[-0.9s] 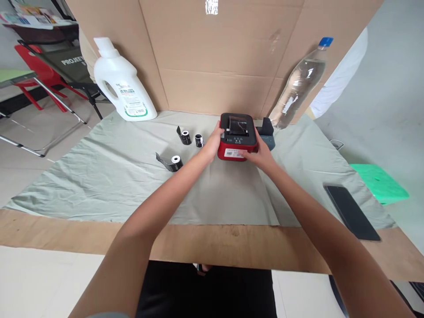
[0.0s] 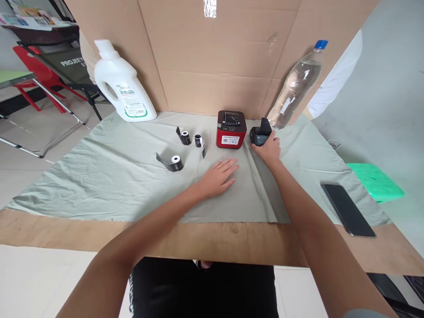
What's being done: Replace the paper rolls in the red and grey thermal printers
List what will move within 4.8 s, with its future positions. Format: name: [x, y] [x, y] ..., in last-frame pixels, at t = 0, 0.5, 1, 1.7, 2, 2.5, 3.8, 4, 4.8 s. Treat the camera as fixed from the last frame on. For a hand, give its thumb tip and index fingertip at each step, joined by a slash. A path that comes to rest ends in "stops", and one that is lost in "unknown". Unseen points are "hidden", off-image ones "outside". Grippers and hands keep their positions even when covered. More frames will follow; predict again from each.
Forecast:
grey thermal printer: [260, 135] [242, 166] [236, 175] stops
left hand: [234, 181]/[240, 169] [227, 180]/[223, 160] [223, 182]/[226, 167] [218, 181]/[225, 171] [216, 182]/[225, 173] [216, 179]/[224, 174] [228, 189]/[233, 166] [232, 195]/[233, 164] [224, 180]/[222, 156]
right hand: [252, 147]/[273, 132] [234, 177]/[259, 154] [223, 187]/[246, 167] [224, 190]/[247, 164] [228, 185]/[246, 164] [231, 182]/[243, 164] [241, 159]/[237, 160] unknown

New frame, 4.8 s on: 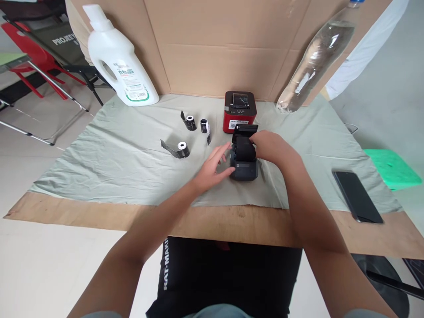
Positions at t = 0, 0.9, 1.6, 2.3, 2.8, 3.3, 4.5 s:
grey thermal printer: [244, 161] [243, 163] [244, 165] [240, 169] stops
black paper roll with white core: [244, 148] [262, 125] [259, 113] [221, 143] [217, 144] [213, 143] [219, 145]
left hand: [232, 167]/[231, 141] [246, 183]/[240, 148] [241, 184]/[242, 161] [217, 151]/[215, 138] [215, 151]/[215, 137] [215, 149]/[210, 141] [212, 151]/[216, 139]
right hand: [255, 150]/[251, 152] [262, 133]/[267, 131] [255, 124]/[266, 119] [219, 152]/[218, 143] [217, 153]/[214, 148] [221, 148]/[224, 153] [217, 152]/[214, 148]

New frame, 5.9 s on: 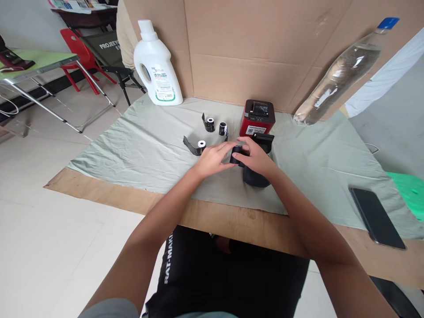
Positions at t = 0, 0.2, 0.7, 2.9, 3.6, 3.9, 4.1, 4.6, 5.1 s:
black paper roll with white core: [201, 148] [201, 148] [201, 148] [201, 148] [201, 148] [201, 148] [213, 145] [273, 145] [262, 153]
black paper roll with white core: [237, 155] [237, 155] [236, 153] [207, 130] [204, 137] stops
left hand: [236, 163]/[238, 144] [239, 166]/[236, 143] [237, 163]/[236, 143] [232, 161]/[241, 153] [237, 165]/[246, 154] [237, 166]/[247, 156] stops
right hand: [233, 155]/[234, 141] [233, 155]/[234, 142] [242, 154]/[238, 142] [209, 133]/[204, 127] [205, 140]/[202, 139] [206, 151]/[200, 151] [214, 151]/[212, 147] [270, 154]/[277, 147] [263, 162]/[269, 159]

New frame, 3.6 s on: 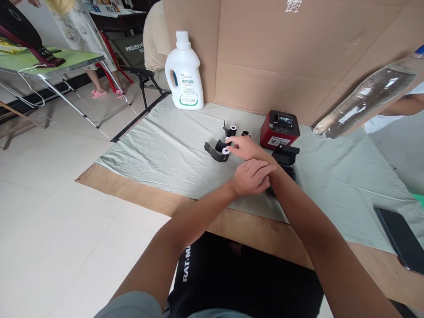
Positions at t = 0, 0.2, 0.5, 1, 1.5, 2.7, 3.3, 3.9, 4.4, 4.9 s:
grey thermal printer: [284, 168] [284, 168] [284, 168] [284, 168] [284, 168] [287, 179] [285, 180] [282, 180] [290, 177] [303, 164]
black paper roll with white core: [225, 155] [226, 155] [241, 154] [300, 159] [287, 165] [287, 176] hidden hidden hidden hidden
left hand: [264, 176]/[274, 166] [264, 177]/[276, 168] [265, 175]/[275, 168] [262, 170]/[268, 167] [264, 174]/[269, 168] [266, 184]/[277, 187] [259, 179]/[266, 185] [260, 182]/[265, 190] [264, 184]/[274, 175] [269, 195]/[275, 182]
right hand: [229, 148]/[226, 146] [229, 159]/[223, 158] [241, 160]/[238, 155] [298, 167]/[303, 161] [287, 174]/[293, 171] [303, 161]/[297, 150] [289, 174]/[289, 157] [286, 190]/[296, 172] [279, 185]/[296, 175] unknown

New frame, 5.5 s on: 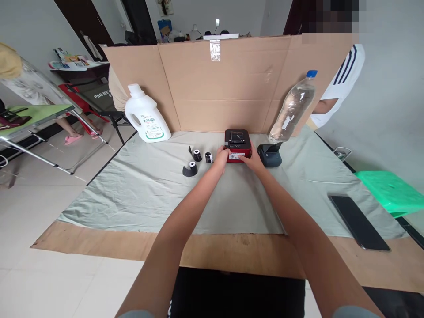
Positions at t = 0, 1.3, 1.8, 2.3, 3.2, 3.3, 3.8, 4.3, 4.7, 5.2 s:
red thermal printer: [237, 146] [243, 182] [243, 180] [242, 180] [242, 181] [242, 180] [241, 182] [242, 180] stops
left hand: [230, 154]/[231, 145] [227, 205]/[223, 181] [226, 204]/[226, 184] [228, 208]/[227, 185] [227, 205]/[227, 180] [225, 204]/[227, 180] [221, 191]/[231, 177] [220, 186]/[230, 175] [221, 186]/[230, 179] [228, 191]/[237, 179]
right hand: [236, 155]/[246, 139] [249, 200]/[260, 176] [249, 200]/[258, 179] [247, 201]/[258, 179] [246, 201]/[258, 178] [247, 201]/[259, 178] [258, 194]/[258, 179] [257, 179]/[251, 175] [253, 177]/[250, 168] [251, 158]/[250, 144]

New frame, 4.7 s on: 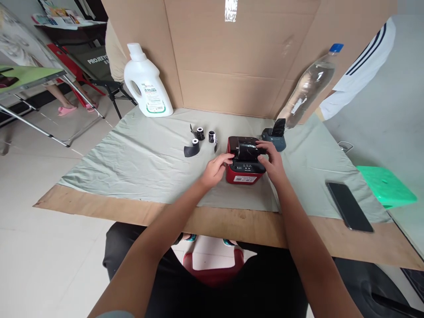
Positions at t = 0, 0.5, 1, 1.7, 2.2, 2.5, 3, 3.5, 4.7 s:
black paper roll with white core: hidden [245, 147] [244, 158] [245, 156] [223, 157] [220, 149] [222, 150] [220, 155] [228, 164]
left hand: [224, 164]/[233, 157] [231, 168]/[241, 158] [233, 179]/[240, 176] [230, 174]/[235, 173] [218, 156]/[219, 150] [217, 154]/[214, 145] [223, 158]/[219, 146] [226, 165]/[217, 148] [224, 169]/[228, 157]
right hand: [257, 156]/[255, 148] [256, 139]/[257, 125] [245, 158]/[241, 158] [250, 157]/[245, 155] [231, 158]/[228, 155] [224, 154]/[221, 150] [227, 155]/[218, 149] [226, 155]/[222, 157] [234, 158]/[233, 165]

